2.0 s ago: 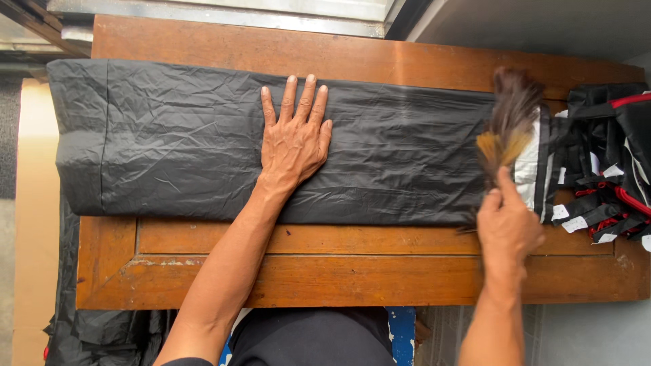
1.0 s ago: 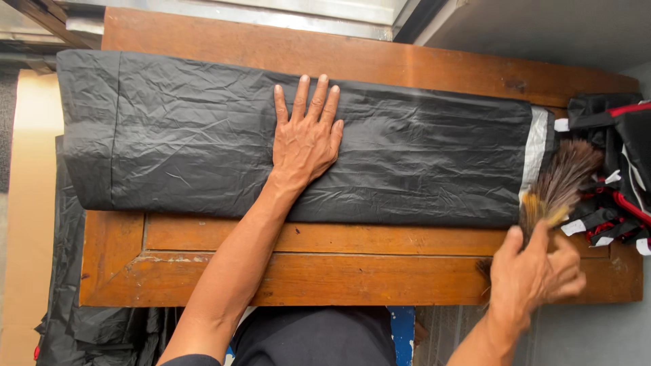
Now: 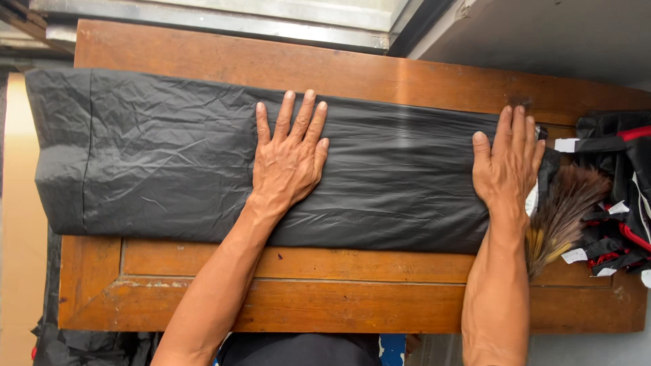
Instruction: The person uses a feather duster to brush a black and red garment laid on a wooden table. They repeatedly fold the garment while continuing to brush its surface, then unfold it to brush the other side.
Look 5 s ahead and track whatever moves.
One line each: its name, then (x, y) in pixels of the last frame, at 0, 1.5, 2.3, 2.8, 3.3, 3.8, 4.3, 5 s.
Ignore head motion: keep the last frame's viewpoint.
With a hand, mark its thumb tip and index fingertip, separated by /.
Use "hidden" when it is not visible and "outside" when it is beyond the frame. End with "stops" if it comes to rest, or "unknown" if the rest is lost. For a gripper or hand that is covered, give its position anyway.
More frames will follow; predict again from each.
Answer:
brown and yellow feather duster: (547, 239) (270, 136) (203, 209) (236, 223) (267, 94) (292, 118) (166, 114) (450, 134)
left hand: (325, 141)/(323, 103) (232, 161)/(208, 119) (117, 151)/(103, 104) (226, 153)/(200, 112) (270, 164)/(246, 113) (138, 102)/(99, 66) (65, 106)/(50, 69) (90, 106)/(63, 68)
right hand: (475, 134)/(506, 107) (285, 186)/(277, 154) (206, 256)/(199, 225) (227, 240)/(223, 201) (246, 156)/(249, 127) (273, 149)/(281, 117) (154, 150)/(159, 123) (421, 170)/(438, 141)

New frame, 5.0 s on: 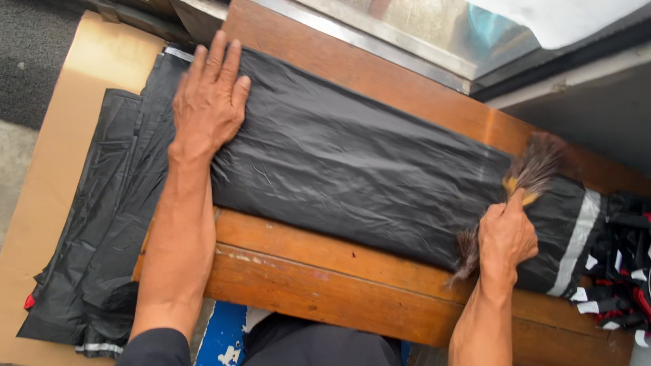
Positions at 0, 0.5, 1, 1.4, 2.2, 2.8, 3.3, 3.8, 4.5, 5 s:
brown and yellow feather duster: (521, 183) (409, 164) (529, 197) (521, 227) (521, 227) (521, 227) (530, 235) (403, 236) (319, 224) (319, 224)
left hand: (246, 82)/(235, 43) (387, 180)/(396, 144) (438, 226)/(449, 194) (406, 216)/(409, 179) (321, 178)/(297, 135) (387, 195)/(393, 160) (392, 196)/(394, 159) (397, 191)/(390, 148) (426, 205)/(435, 173) (437, 204)/(439, 169)
right hand: (500, 208)/(517, 187) (410, 201)/(413, 177) (492, 222)/(500, 202) (448, 200)/(456, 179) (432, 199)/(453, 178) (368, 225)/(402, 176) (496, 245)/(516, 218) (429, 281)/(430, 263) (422, 242)/(439, 209) (533, 251)/(562, 234)

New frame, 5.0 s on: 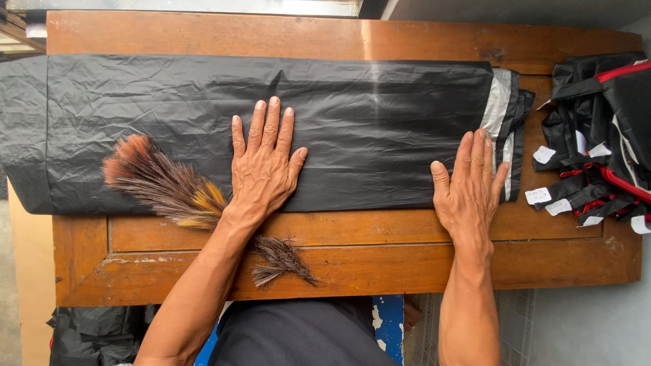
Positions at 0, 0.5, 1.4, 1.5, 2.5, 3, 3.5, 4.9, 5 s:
brown and yellow feather duster: (200, 203) (200, 203) (162, 194) (227, 213) (86, 174) (169, 104) (172, 100) (364, 52) (363, 56)
black and red garment: (264, 137) (264, 137) (264, 137) (264, 137) (264, 137) (264, 137) (264, 137) (293, 142) (294, 145)
left hand: (305, 148)/(290, 110) (338, 118)/(327, 75) (185, 164)/(158, 118) (141, 177)/(116, 133) (72, 231)/(21, 189) (121, 167)/(59, 140) (63, 165)/outside (266, 78)/(257, 70) (262, 88)/(248, 69)
right hand: (436, 164)/(467, 135) (306, 119)/(324, 74) (249, 251)/(232, 226) (256, 251)/(236, 224) (129, 210)/(112, 190) (160, 163)/(175, 131) (180, 166)/(177, 130) (381, 97)/(396, 79) (382, 103)/(398, 82)

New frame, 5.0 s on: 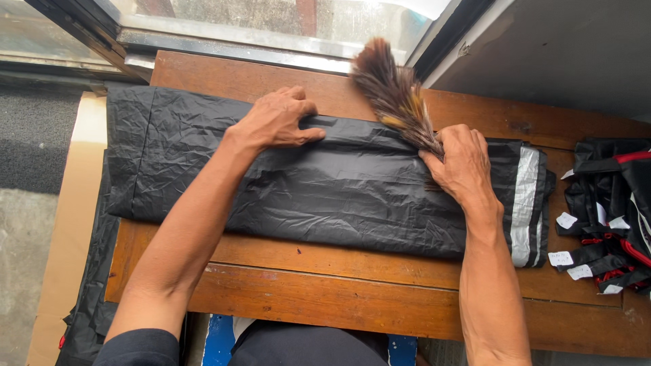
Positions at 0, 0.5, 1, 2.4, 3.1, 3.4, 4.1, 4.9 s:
brown and yellow feather duster: (407, 116) (400, 124) (395, 128) (392, 143) (477, 145) (363, 247) (371, 263) (416, 266)
black and red garment: (336, 183) (329, 188) (321, 204) (324, 239) (257, 129) (302, 165) (294, 193) (290, 190)
left hand: (325, 135)/(313, 117) (290, 124)/(283, 120) (275, 153)/(260, 143) (245, 220)/(247, 197) (146, 143)/(151, 174) (210, 205)/(201, 215) (220, 250)/(216, 237) (168, 237)/(183, 209)
right hand: (421, 157)/(437, 142) (422, 162)/(434, 148) (423, 166)/(433, 151) (421, 181)/(429, 165) (506, 204)/(519, 202) (413, 232)/(415, 249) (405, 268)/(416, 272) (467, 265)/(469, 270)

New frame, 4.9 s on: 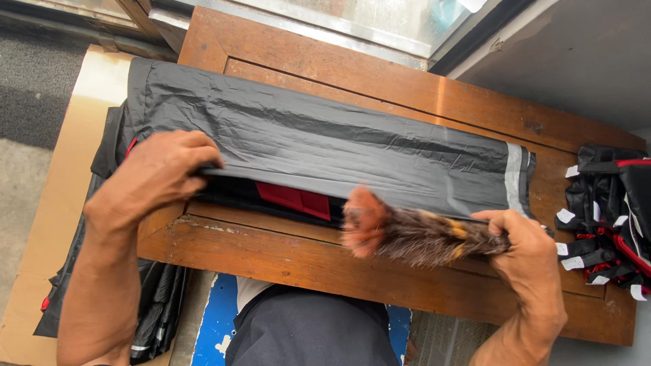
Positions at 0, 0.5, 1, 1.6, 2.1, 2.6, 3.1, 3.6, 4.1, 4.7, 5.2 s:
brown and yellow feather duster: (442, 239) (451, 122) (463, 103) (436, 163) (456, 167) (528, 194) (500, 187) (494, 175) (447, 174) (446, 167) (481, 173)
left hand: (208, 187)/(225, 161) (200, 84)/(200, 75) (303, 113)/(305, 85) (385, 143)/(388, 112) (389, 144)/(390, 113) (420, 142)/(419, 111) (420, 137)/(412, 132) (425, 120)/(416, 121) (431, 118)/(426, 119) (438, 154)/(446, 128) (437, 156)/(445, 128)
right hand: (492, 240)/(497, 243) (488, 150)/(496, 148) (479, 131)/(492, 131) (447, 207)/(445, 175) (461, 212)/(462, 187) (507, 232)/(534, 216) (471, 211)/(473, 219) (478, 211)/(499, 197) (447, 211)/(447, 185) (456, 206)/(458, 179) (468, 208)/(469, 183)

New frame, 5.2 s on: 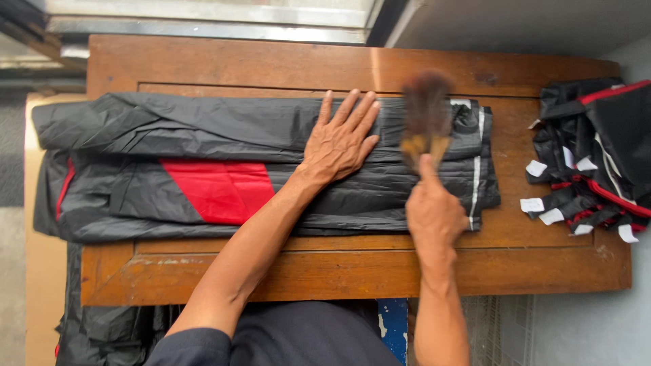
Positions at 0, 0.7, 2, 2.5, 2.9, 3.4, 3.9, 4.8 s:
brown and yellow feather duster: (425, 146) (425, 149) (343, 137) (285, 169) (410, 156) (201, 134) (198, 139) (9, 151)
left hand: (377, 138)/(379, 106) (215, 127)/(184, 94) (206, 130)/(165, 98) (212, 131)/(177, 100) (210, 130)/(174, 100) (202, 139)/(173, 105) (220, 169)/(213, 147) (63, 181)/(43, 157)
right hand: (418, 187)/(416, 159) (419, 186)/(421, 160) (352, 178)/(352, 149) (317, 204)/(303, 172) (408, 198)/(418, 172) (212, 150)/(210, 133) (226, 138)/(223, 118) (236, 128)/(238, 109)

